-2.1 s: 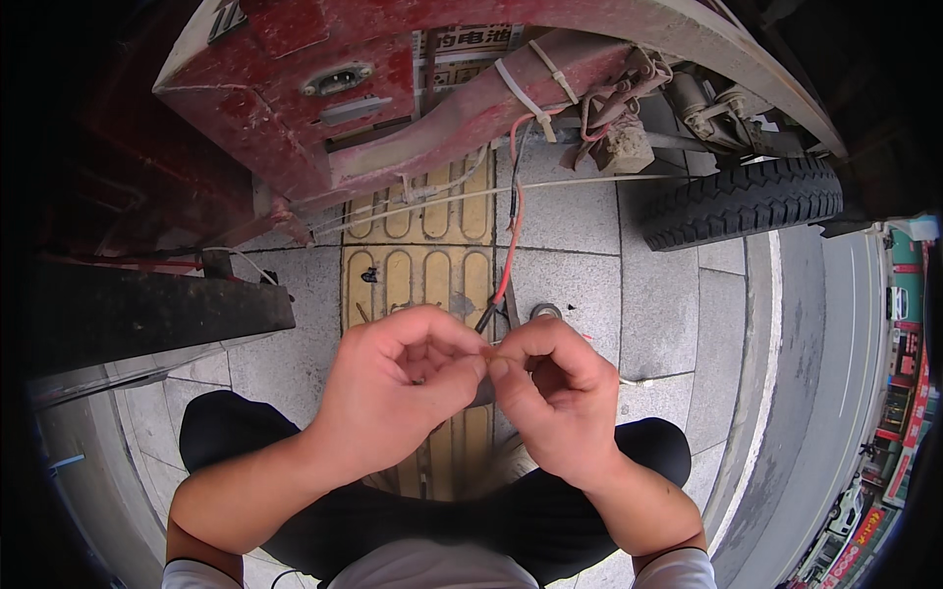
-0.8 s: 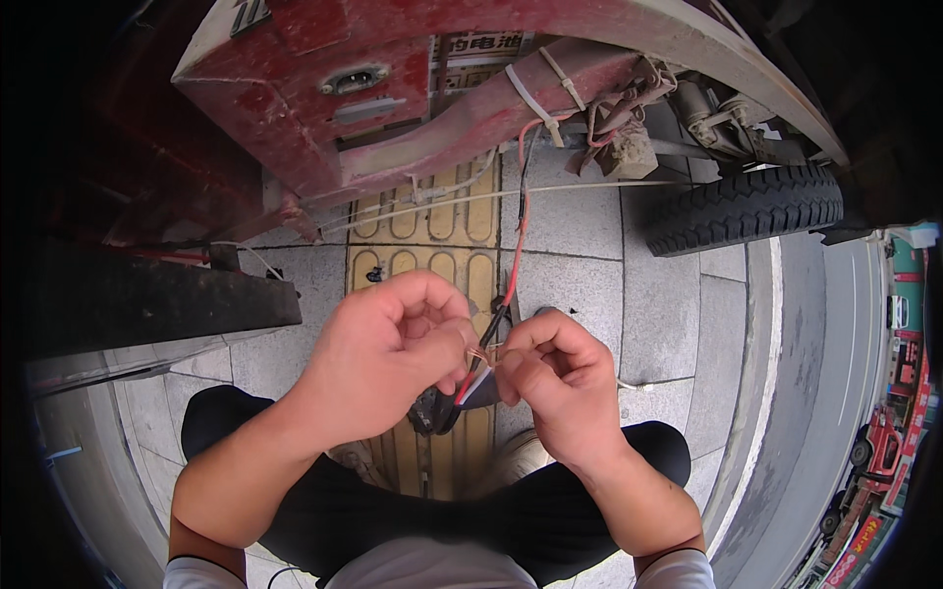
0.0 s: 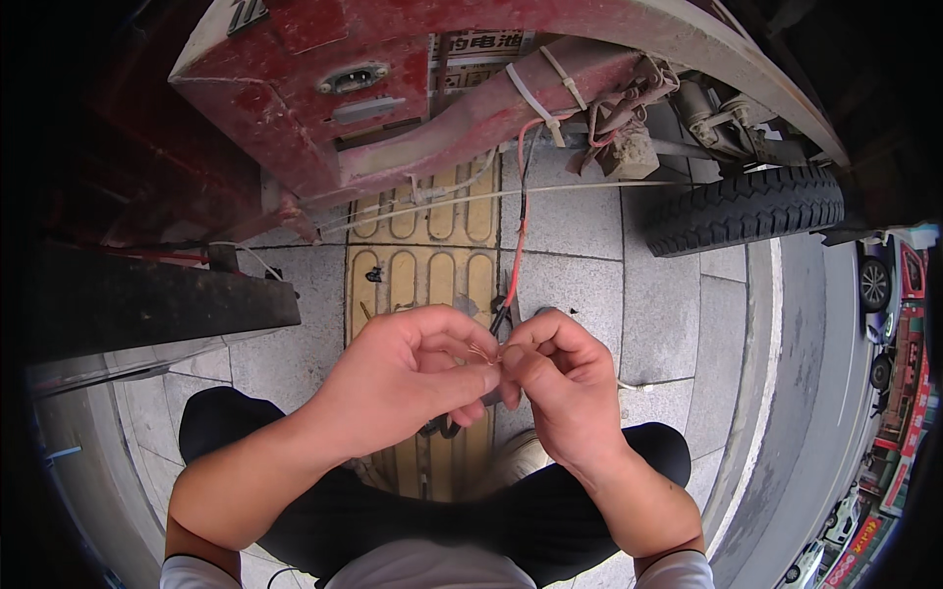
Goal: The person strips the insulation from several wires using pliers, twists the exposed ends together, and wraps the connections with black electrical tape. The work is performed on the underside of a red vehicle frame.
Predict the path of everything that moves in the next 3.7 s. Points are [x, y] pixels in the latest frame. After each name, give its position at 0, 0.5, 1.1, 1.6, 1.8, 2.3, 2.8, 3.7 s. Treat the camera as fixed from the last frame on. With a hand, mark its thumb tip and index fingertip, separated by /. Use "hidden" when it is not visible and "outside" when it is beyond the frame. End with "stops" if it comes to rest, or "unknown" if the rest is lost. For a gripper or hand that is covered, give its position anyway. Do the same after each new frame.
red cable with black sleeve and red and white ends: [507, 306] [498, 305] [499, 298] [493, 303] [492, 293] [492, 291] [496, 297] [505, 285]
left hand: [485, 371]/[494, 358] [470, 361]/[479, 355] [475, 362]/[484, 354] [475, 368]/[481, 360] [470, 339]/[476, 333] [469, 343]/[474, 337] [474, 352]/[480, 347] [467, 348]/[473, 331]
right hand: [510, 355]/[512, 353] [509, 372]/[500, 348] [516, 365]/[508, 364] [498, 375]/[502, 375] [495, 370]/[512, 341] [499, 368]/[490, 363] [521, 350]/[501, 378] [493, 362]/[491, 347]

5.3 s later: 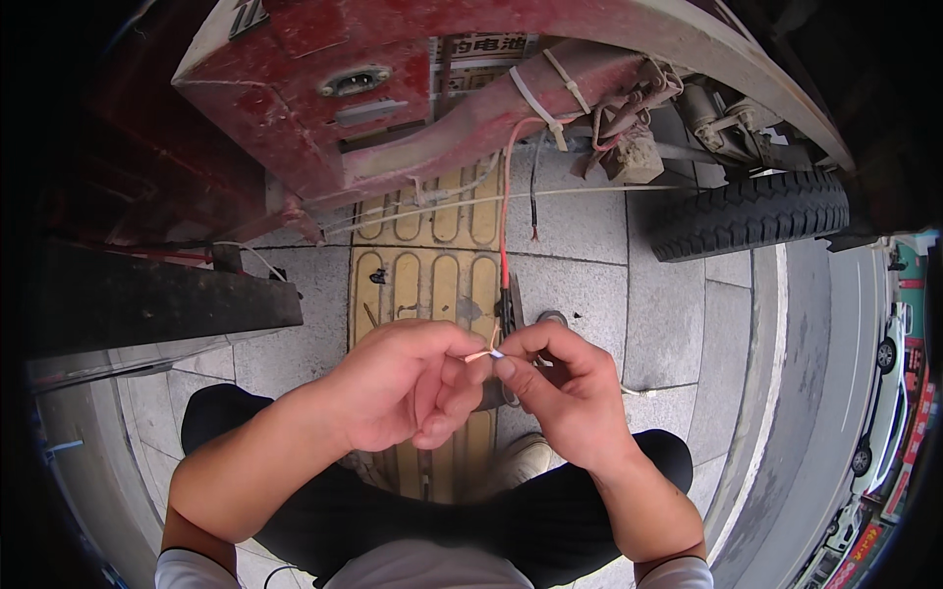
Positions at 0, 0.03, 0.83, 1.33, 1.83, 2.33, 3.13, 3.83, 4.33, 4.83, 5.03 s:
red cable with black sleeve and red and white ends: [505, 290] [505, 289] [515, 285] [511, 285] [515, 282] [510, 276] [435, 198] stops
thin black wire: [532, 196] [532, 196] [532, 196] [532, 196] [532, 196] [532, 196] [532, 183] [558, 176] [549, 183] [547, 194] [550, 194]
left hand: [469, 331]/[479, 382] [469, 331]/[477, 378] [457, 322]/[475, 355] [470, 355]/[469, 348] [476, 337]/[481, 369] [450, 300]/[447, 291] [496, 248]/[493, 222] [533, 226]/[543, 206] [522, 220]/[529, 217] [524, 226]/[532, 227] [526, 229]/[533, 224]
right hand: [500, 367]/[501, 357] [501, 368]/[502, 358] [507, 362]/[509, 351] [504, 363]/[507, 352] [507, 360]/[511, 349] [497, 353]/[494, 338] [548, 205]/[530, 218] [566, 203]/[557, 226] [555, 216]/[547, 242] [541, 245]/[544, 258] [547, 254]/[552, 251]

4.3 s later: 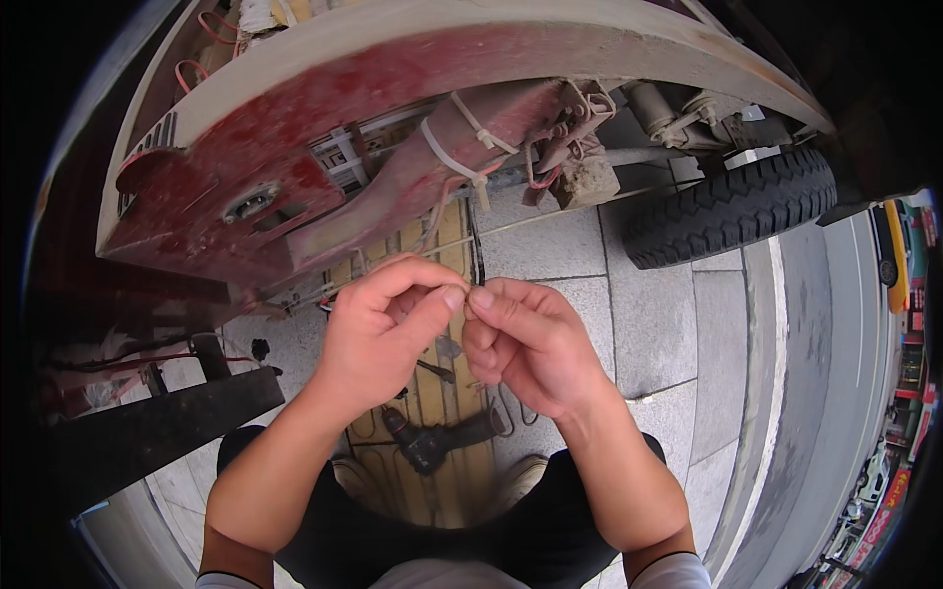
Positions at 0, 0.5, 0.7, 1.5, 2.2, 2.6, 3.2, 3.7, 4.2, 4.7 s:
left hand: [455, 296]/[464, 288] [460, 299]/[470, 296] [462, 301]/[470, 293] [468, 299]/[473, 294] [473, 302]/[479, 296] [471, 304]/[478, 297] [470, 304]/[474, 299] [466, 302]/[470, 298] [455, 303]/[462, 305] [445, 321]/[448, 310]
right hand: [486, 290]/[482, 317] [484, 311]/[489, 323] [490, 320]/[496, 316] [495, 320]/[505, 298] [500, 313]/[510, 298] [493, 329]/[500, 316] [494, 322]/[503, 313] [496, 326]/[510, 309] [509, 263]/[487, 297] [473, 271]/[470, 294]

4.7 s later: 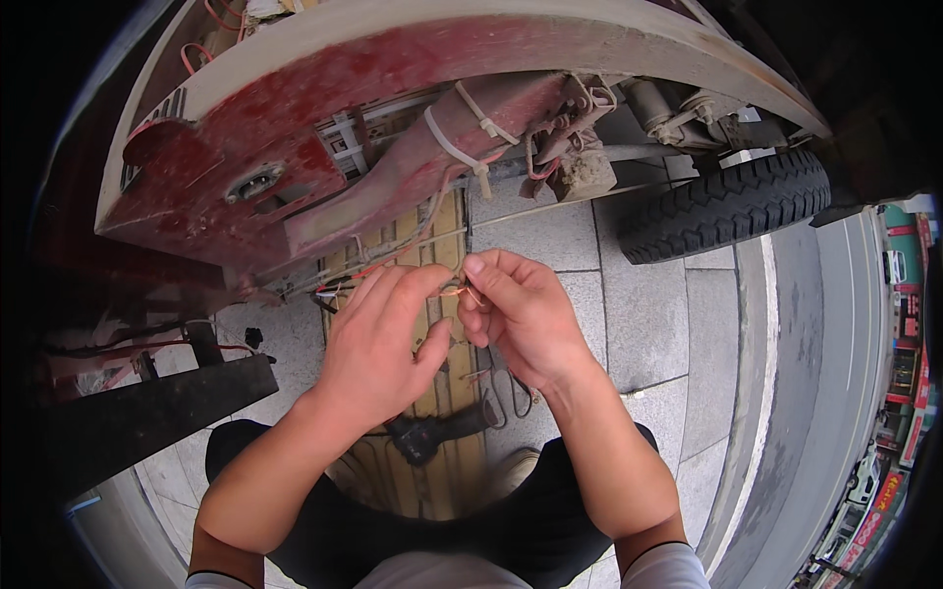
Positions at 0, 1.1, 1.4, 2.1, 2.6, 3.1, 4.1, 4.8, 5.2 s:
red cable with black sleeve and red and white ends: [368, 271] [368, 271] [368, 271] [368, 271] [350, 282] [449, 307] [447, 347] [501, 261] [499, 264]
left hand: [443, 307]/[447, 295] [442, 299]/[444, 303] [447, 314]/[447, 278] [370, 315]/[367, 300] [330, 309]/[330, 296] [425, 319]/[422, 309] [452, 301]/[445, 291] [464, 300]/[461, 286] [455, 282]/[458, 289]
right hand: [472, 257]/[468, 281] [469, 256]/[469, 282] [477, 254]/[475, 282] [491, 254]/[485, 279] [489, 240]/[478, 267] [461, 250]/[449, 260] [471, 255]/[457, 266] [471, 293]/[469, 302] [471, 297]/[480, 300]

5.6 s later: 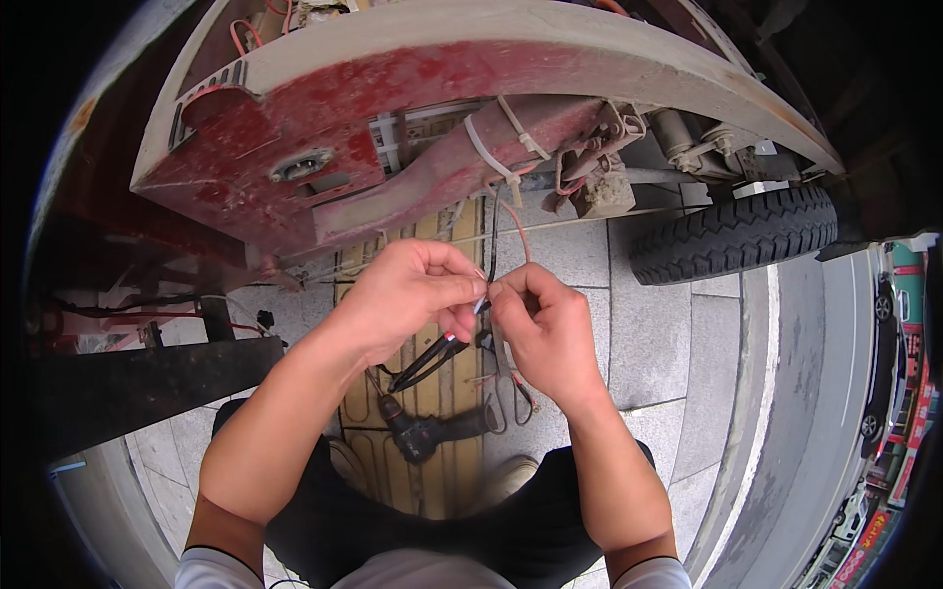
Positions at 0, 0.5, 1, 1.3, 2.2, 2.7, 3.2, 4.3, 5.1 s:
red cable with black sleeve and red and white ends: [526, 262] [527, 278] [527, 262] [528, 271] [526, 280] stops
left hand: [481, 287]/[479, 288] [488, 285]/[489, 290] [485, 282]/[487, 288] [485, 283]/[485, 288] [493, 295]/[499, 291] [490, 299]/[493, 291] [479, 302]/[485, 290] [486, 300]/[491, 289] [484, 294]/[492, 282]
right hand: [495, 293]/[499, 303] [517, 285]/[505, 301] [529, 278]/[519, 279] [503, 299]/[510, 285] [525, 280]/[513, 304] [508, 303]/[513, 292] [512, 306]/[518, 293] [503, 311]/[504, 316] [516, 296]/[499, 307]

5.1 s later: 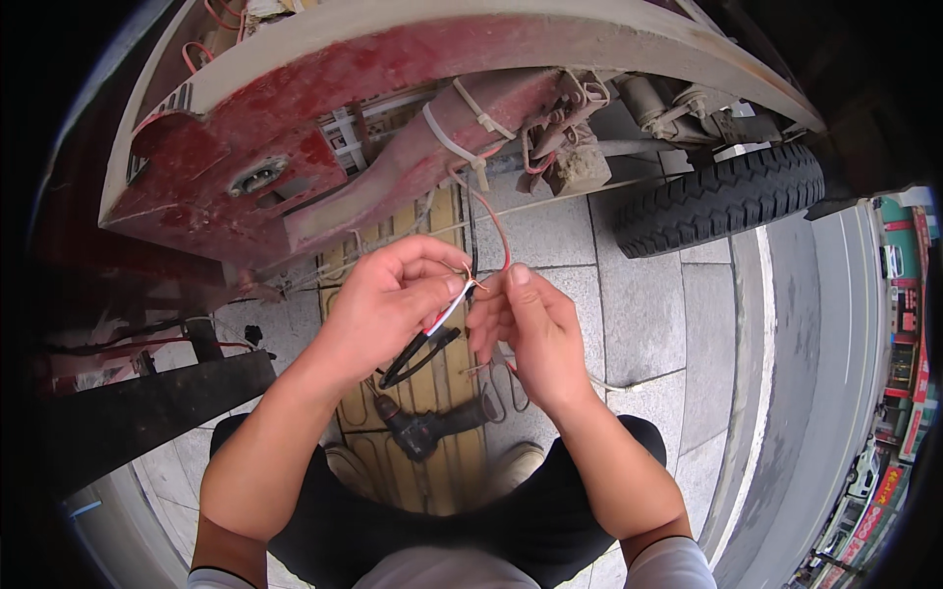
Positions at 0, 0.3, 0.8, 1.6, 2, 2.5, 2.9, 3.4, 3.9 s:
left hand: [459, 284]/[466, 270] [471, 283]/[477, 274] [469, 287]/[467, 280] [467, 273]/[464, 295] [459, 280]/[457, 289] [472, 282]/[468, 297] [454, 265]/[452, 299] [466, 277]/[461, 293] [453, 269]/[462, 303]
right hand: [492, 282]/[476, 296] [478, 297]/[479, 282] [484, 294]/[483, 290] stops

